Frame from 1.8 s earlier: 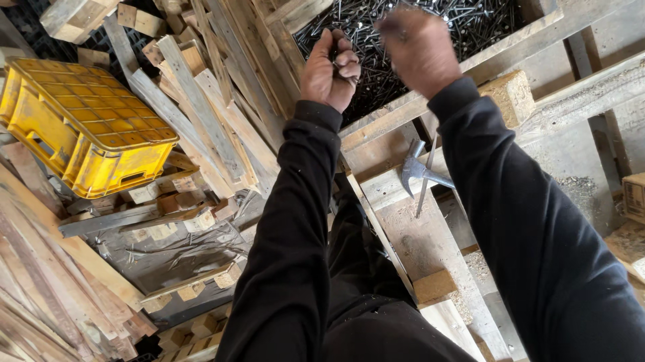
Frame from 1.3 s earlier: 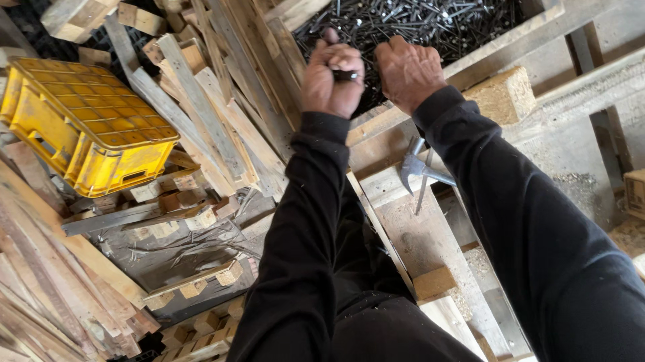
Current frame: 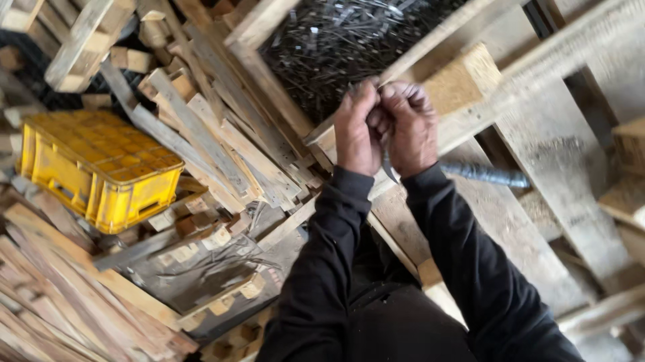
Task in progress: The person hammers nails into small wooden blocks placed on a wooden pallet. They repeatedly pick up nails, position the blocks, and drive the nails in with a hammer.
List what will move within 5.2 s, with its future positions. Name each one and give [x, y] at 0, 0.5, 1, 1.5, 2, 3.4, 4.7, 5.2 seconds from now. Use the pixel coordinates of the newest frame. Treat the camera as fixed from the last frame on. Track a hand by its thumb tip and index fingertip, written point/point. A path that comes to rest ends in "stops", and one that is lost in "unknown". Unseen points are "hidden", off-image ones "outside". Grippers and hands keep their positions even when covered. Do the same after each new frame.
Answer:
claw hammer with black grip: [459, 170] [451, 174] [514, 235] outside outside outside [459, 337] outside
handful of dark nails: [377, 109] [408, 163] [422, 245] [411, 296] [417, 282] [417, 238] [397, 264] [410, 234]
left hand: [357, 90]/[370, 92] [410, 153]/[420, 150] [429, 248]/[429, 248] [425, 303]/[422, 300] [429, 289]/[431, 288] [431, 246]/[427, 247] [398, 280]/[401, 276] [428, 236]/[418, 232]
right hand: [391, 92]/[388, 95] [467, 185]/[464, 167] [491, 275]/[501, 259] outside outside outside outside outside

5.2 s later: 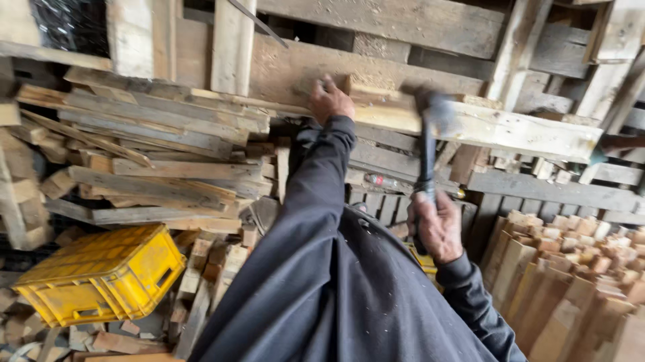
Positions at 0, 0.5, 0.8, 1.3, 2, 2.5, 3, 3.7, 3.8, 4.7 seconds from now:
claw hammer with black grip: [427, 161] [431, 148] [497, 175] [541, 201] [405, 153] outside outside stops
pale plank with blocks attached: [474, 123] [474, 123] [474, 123] [474, 123] [474, 123] [474, 123] [477, 139] [510, 240] [518, 272] outside
left hand: [330, 69]/[330, 80] [324, 65]/[327, 72] [324, 66]/[319, 74] [327, 68]/[317, 72] [319, 72]/[314, 75] [323, 70]/[325, 88] [400, 88]/[391, 97] [413, 214]/[393, 201] [426, 238]/[406, 222] [350, 254]/[341, 238]
right hand: [424, 198]/[417, 204] [432, 185]/[424, 196] [435, 193]/[427, 192] [456, 200]/[441, 192] [403, 191]/[404, 195] [375, 29]/[389, 19] [414, 154]/[411, 155] [415, 222]/[404, 198] [420, 239]/[411, 212] [268, 356]/[254, 350]

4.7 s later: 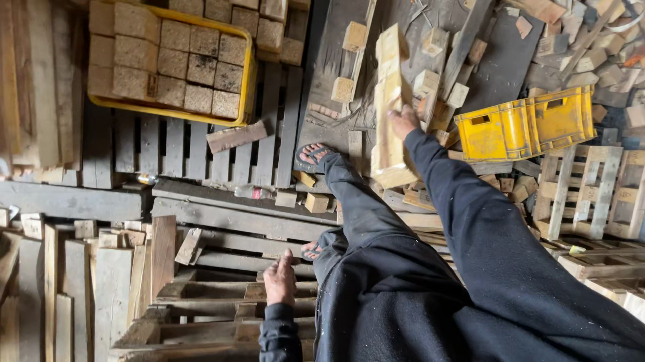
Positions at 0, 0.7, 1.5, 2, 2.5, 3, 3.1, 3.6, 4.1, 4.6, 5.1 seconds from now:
pale plank with blocks attached: [391, 106] [391, 80] hidden hidden hidden hidden hidden hidden hidden hidden hidden
left hand: [285, 249]/[295, 261] [312, 244]/[322, 247] outside outside outside outside outside outside outside outside outside
right hand: [380, 101]/[394, 102] [299, 245]/[300, 241] [254, 256]/[252, 252] [261, 275]/[262, 268] outside outside outside outside outside outside outside

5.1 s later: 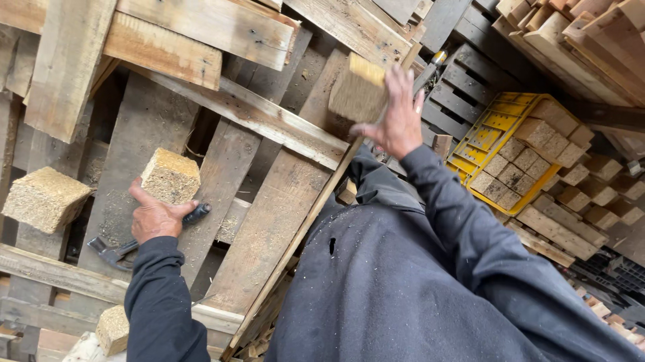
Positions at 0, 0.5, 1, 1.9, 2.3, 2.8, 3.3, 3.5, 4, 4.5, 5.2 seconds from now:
chipboard block: [359, 89] [355, 84] [362, 72] [362, 66] [363, 71] [364, 71] [366, 68] [358, 83] stops
chipboard block: [170, 178] [169, 174] [193, 176] [158, 168] [293, 168] [306, 173] [308, 169] [308, 169] [299, 168] [298, 172] [298, 167]
chipboard block: [45, 199] [45, 199] [45, 199] [45, 199] [45, 199] [45, 199] [45, 199] [45, 199] [58, 170] [182, 240] [263, 231]
left hand: [195, 203]/[135, 181] [194, 198]/[135, 180] [216, 192]/[183, 191] [191, 172]/[150, 187] [310, 172]/[293, 193] [303, 191]/[279, 196] [295, 172]/[265, 158] [153, 175]/[112, 190] [91, 185]/[40, 184] [204, 242]/[180, 251] [260, 227]/[235, 217]
right hand: [353, 135]/[385, 71] [366, 119]/[368, 48] [378, 102]/[383, 43] [373, 96]/[383, 32] [373, 102]/[383, 39] [374, 102]/[383, 41] [371, 99]/[384, 35] [338, 123]/[336, 79] [291, 169]/[291, 153] [287, 167]/[288, 152] [275, 165]/[282, 142]

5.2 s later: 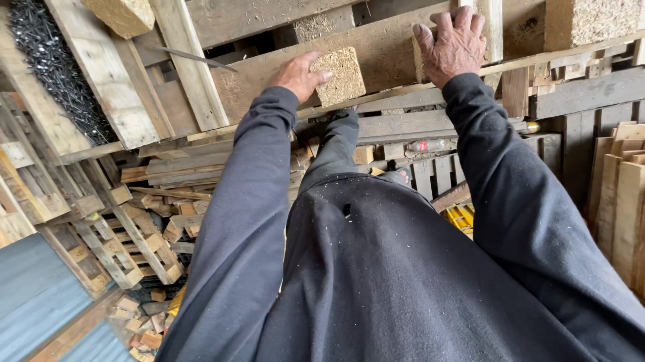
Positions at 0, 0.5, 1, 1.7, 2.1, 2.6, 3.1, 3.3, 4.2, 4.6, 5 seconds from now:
chipboard block: [431, 52] [437, 55] [445, 58] [432, 62] [429, 58] [429, 57] [425, 57] [427, 59] [428, 57] [433, 55] [427, 60]
chipboard block: [338, 76] [345, 79] [406, 64] [337, 88] [334, 94] [337, 104] [332, 92] [336, 95] [356, 94] stops
left hand: [337, 73]/[322, 45] [342, 119]/[307, 65] [415, 98]/[395, 31] [353, 105]/[306, 93] [352, 113]/[298, 82] [330, 72]/[368, 79] [306, 91]/[354, 55] [326, 62]/[367, 70] [346, 94]/[334, 110] [353, 123]/[336, 53] [350, 81]/[342, 62]
right hand: [417, 29]/[436, 22] [430, 27]/[448, 30] [434, 37]/[446, 29] [427, 48]/[441, 42] [422, 56]/[436, 46] [418, 57]/[434, 48] [417, 54]/[433, 45] stops

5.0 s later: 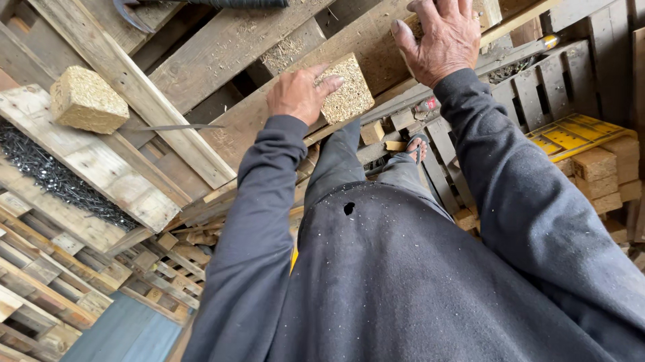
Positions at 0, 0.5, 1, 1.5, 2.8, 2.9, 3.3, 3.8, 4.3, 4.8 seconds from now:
handful of dark nails: hidden hidden hidden hidden [384, 73] [362, 80] [287, 52] hidden hidden hidden
chipboard block: [415, 40] [418, 35] [416, 37] [417, 36] [441, 31] [441, 31] [441, 31] [441, 31] [441, 31] hidden
chipboard block: [343, 89] [349, 95] [321, 113] [328, 110] [329, 111] [329, 111] [329, 111] [329, 111] [329, 111] hidden
thin weathered wooden plank: hidden hidden hidden hidden hidden outside outside outside outside [462, 37]
left hand: [338, 88]/[322, 68] [358, 110]/[317, 57] [340, 141]/[302, 93] [352, 138]/[307, 90] [373, 35]/[391, 42] [348, 45]/[366, 50] [275, 12]/[290, 13] outside outside [371, 70]/[362, 59]

